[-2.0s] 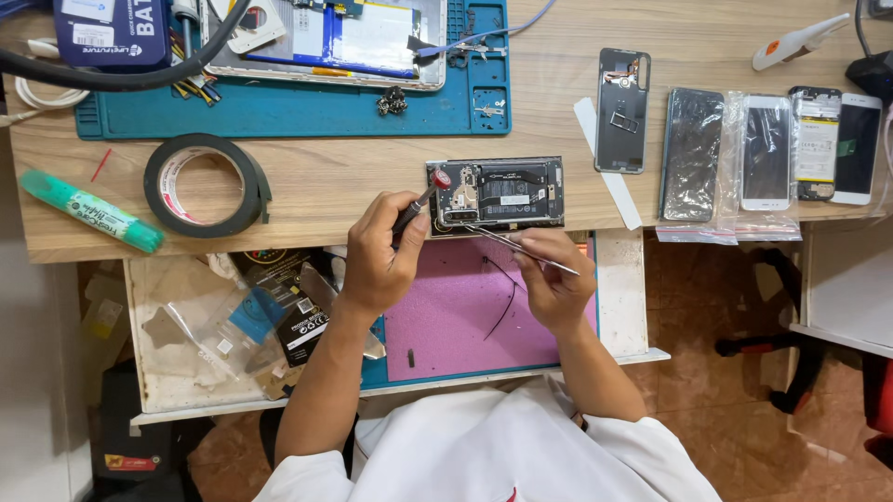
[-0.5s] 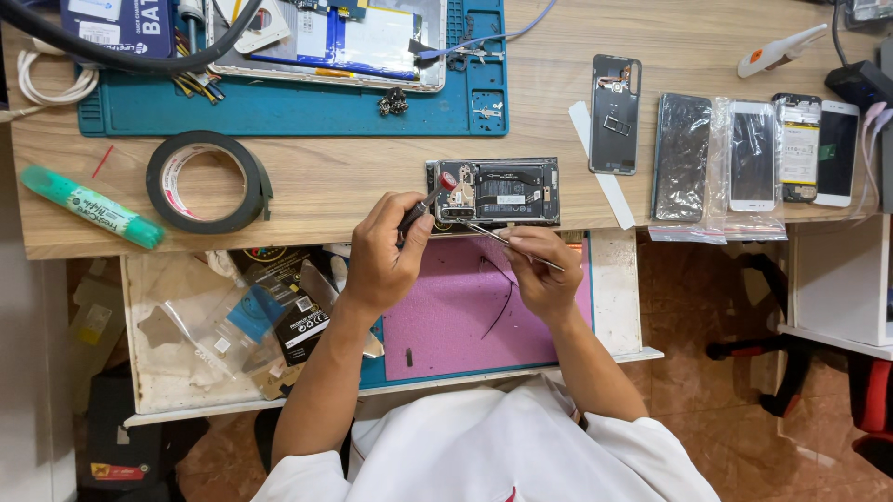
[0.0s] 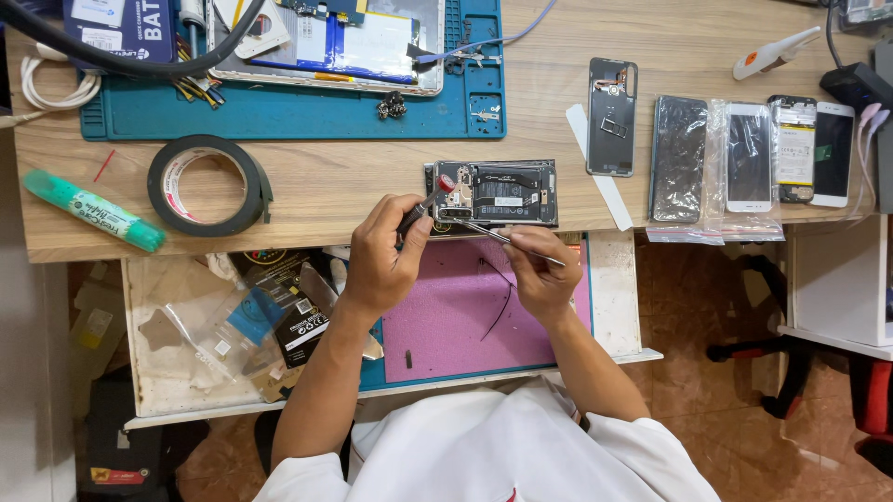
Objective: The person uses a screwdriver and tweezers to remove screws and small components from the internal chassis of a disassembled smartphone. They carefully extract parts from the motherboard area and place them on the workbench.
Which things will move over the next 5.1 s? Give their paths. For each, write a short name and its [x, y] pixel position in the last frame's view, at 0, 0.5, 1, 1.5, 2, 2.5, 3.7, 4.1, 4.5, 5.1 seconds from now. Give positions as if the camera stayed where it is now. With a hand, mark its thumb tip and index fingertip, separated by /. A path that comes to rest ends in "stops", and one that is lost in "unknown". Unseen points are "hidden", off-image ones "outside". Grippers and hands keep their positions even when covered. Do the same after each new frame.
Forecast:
metal tweezers: [509, 243] [601, 174] [607, 194] [528, 237] [526, 238] [530, 232] [610, 176] [601, 193] [499, 236] [495, 234]
right hand: [501, 244]/[511, 239] [593, 171]/[601, 166] [592, 188]/[604, 180] [518, 239]/[529, 231] [518, 238]/[524, 232] [521, 233]/[527, 225] [601, 174]/[610, 168] [584, 190]/[597, 179] [486, 236]/[493, 228] [481, 233]/[490, 225]

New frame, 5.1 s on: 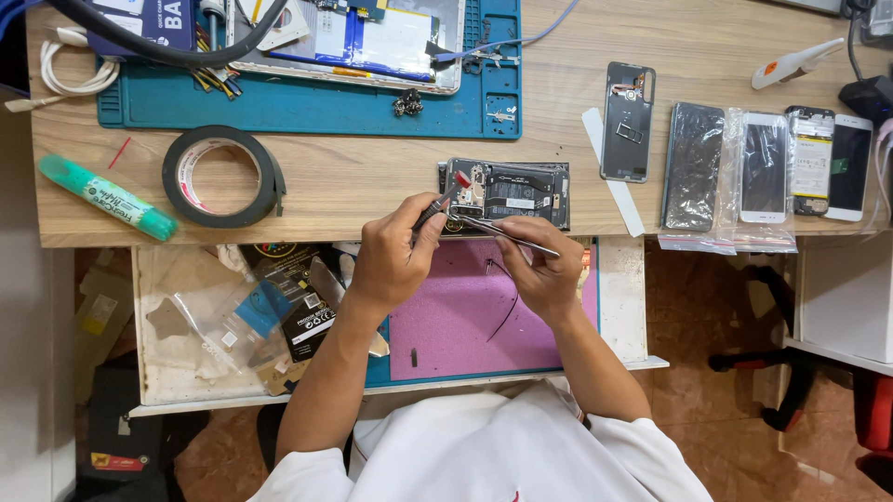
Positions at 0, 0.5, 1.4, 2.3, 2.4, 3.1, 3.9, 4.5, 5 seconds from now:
metal tweezers: [508, 237] [510, 238] [509, 237] [511, 237] [511, 237] [515, 233] [520, 214] stops
right hand: [494, 235]/[503, 227] [497, 237]/[503, 231] [496, 237]/[503, 229] [498, 237]/[504, 229] [497, 237]/[503, 229] [500, 231]/[509, 225] [511, 215]/[516, 205] stops

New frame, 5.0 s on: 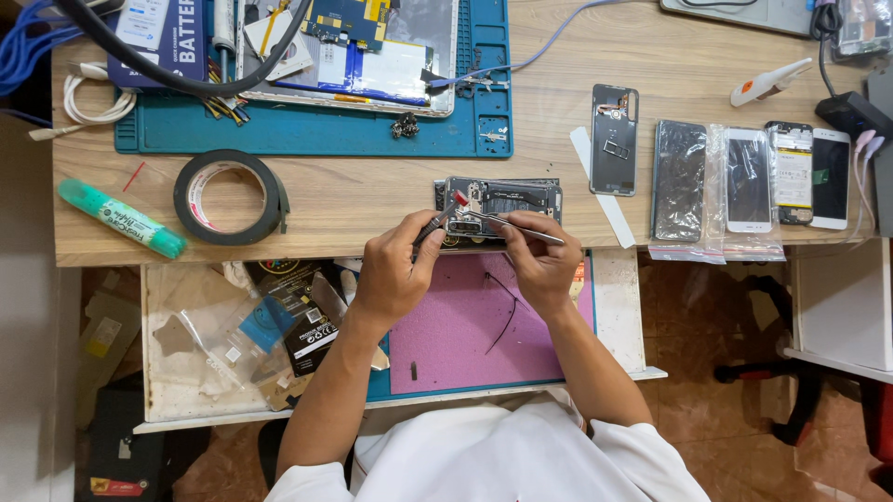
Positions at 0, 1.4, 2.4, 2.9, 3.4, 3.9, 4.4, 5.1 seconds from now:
metal tweezers: [516, 229] [536, 231] [527, 211] [531, 209] [528, 211] [529, 213] [567, 210] [616, 174]
left hand: [438, 228]/[441, 217] [444, 430]/[413, 477] [439, 221]/[441, 231] [437, 224]/[442, 232] [437, 224]/[441, 238] [438, 225]/[435, 250] stops
right hand: [505, 226]/[512, 219] [522, 231]/[527, 223] [513, 216]/[515, 208] [513, 213]/[517, 205] [516, 219]/[516, 207] [515, 218]/[516, 207] [537, 210]/[543, 203] [606, 172]/[614, 166]

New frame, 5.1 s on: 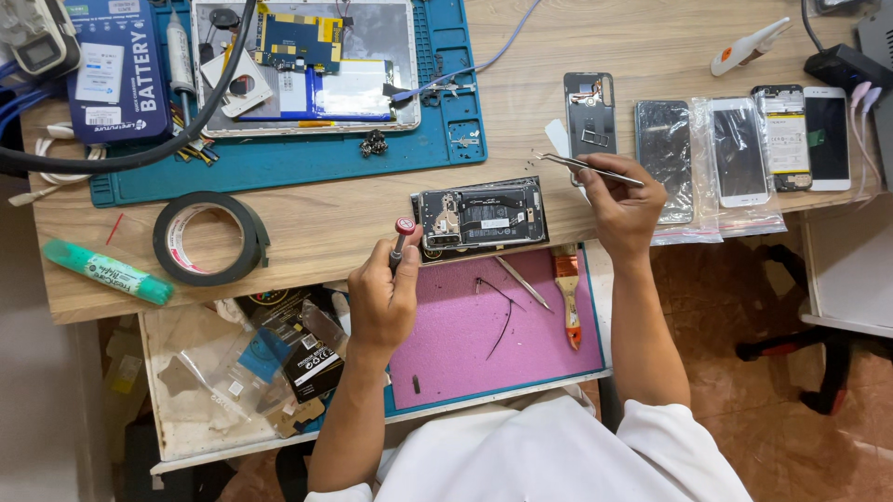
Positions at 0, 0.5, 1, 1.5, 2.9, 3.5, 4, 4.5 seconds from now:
metal tweezers: [592, 169] [591, 175] [520, 205] [507, 205] [511, 206] [584, 169] [508, 211] [475, 206]
right hand: [581, 168]/[588, 161] [580, 174]/[586, 163] [510, 206]/[517, 195] [496, 206]/[501, 195] [498, 206]/[503, 197] [577, 167]/[585, 158] [496, 212]/[502, 200] [469, 206]/[471, 197]

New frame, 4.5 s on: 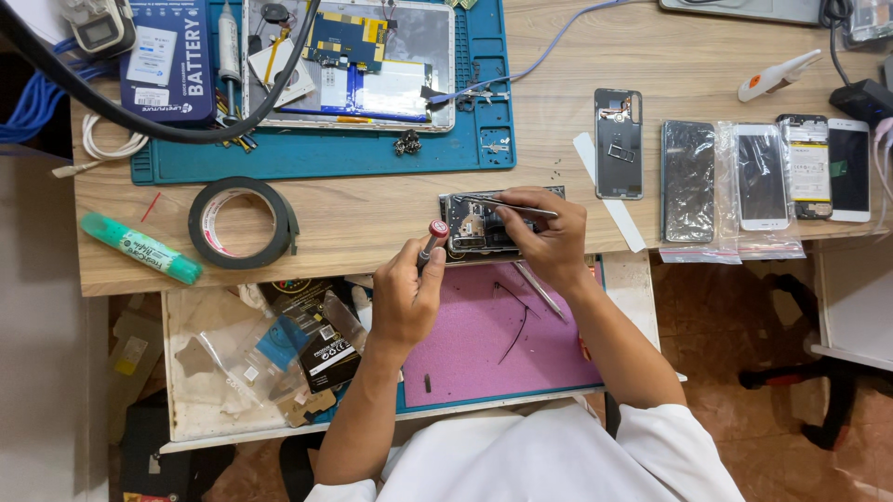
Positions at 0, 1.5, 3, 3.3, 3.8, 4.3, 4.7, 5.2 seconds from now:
red-capped precision screwdriver: [428, 250] [429, 248] [420, 248] [422, 241] [441, 240] [514, 210] [506, 204] [493, 190]
metal tweezers: [508, 206] [518, 224] [576, 193] [566, 80] [549, 92] stops
left hand: [436, 248]/[440, 265] [436, 250]/[444, 258] [435, 249]/[444, 254] [419, 255]/[433, 255] [437, 256]/[443, 228] [473, 260]/[442, 224] [472, 256]/[452, 226] [467, 253]/[452, 227]
right hand: [499, 208]/[501, 199] [495, 218]/[499, 215] [567, 191]/[564, 182] [576, 111]/[558, 104] [498, 213]/[485, 146] [498, 212]/[506, 201] [483, 197]/[481, 192] [481, 192]/[477, 188]

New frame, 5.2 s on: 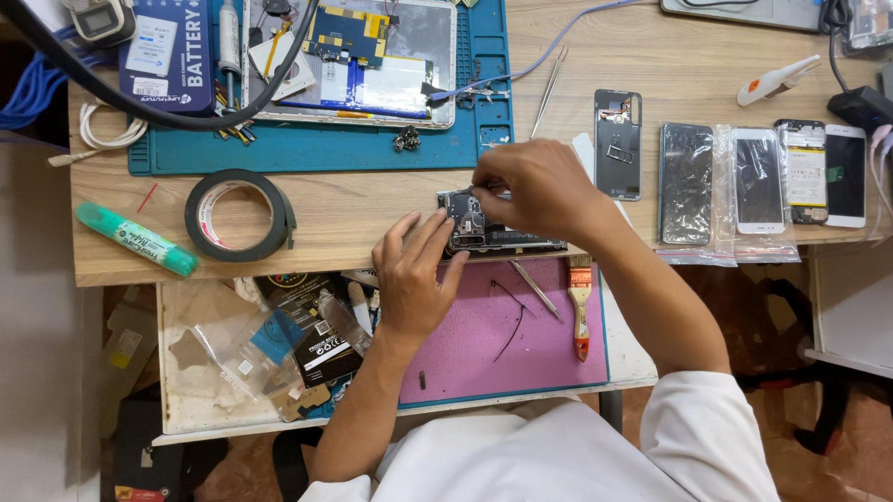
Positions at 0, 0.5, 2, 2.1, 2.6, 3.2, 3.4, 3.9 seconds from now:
red-capped precision screwdriver: [494, 187] [468, 169] [495, 184] [494, 185] [493, 185] [476, 193] [478, 193] [476, 202]
left hand: [466, 250]/[452, 224] [465, 250]/[453, 225] [465, 250]/[453, 226] [465, 250]/[453, 225] [465, 250]/[454, 224] [469, 249]/[453, 225] [483, 234]/[441, 201] [490, 251]/[453, 209]
right hand: [482, 189]/[477, 185] [453, 190]/[441, 137] [483, 192]/[482, 193] [482, 193]/[481, 194] [482, 194]/[480, 193] [468, 210]/[463, 178] [478, 214]/[458, 177] [471, 212]/[466, 188]

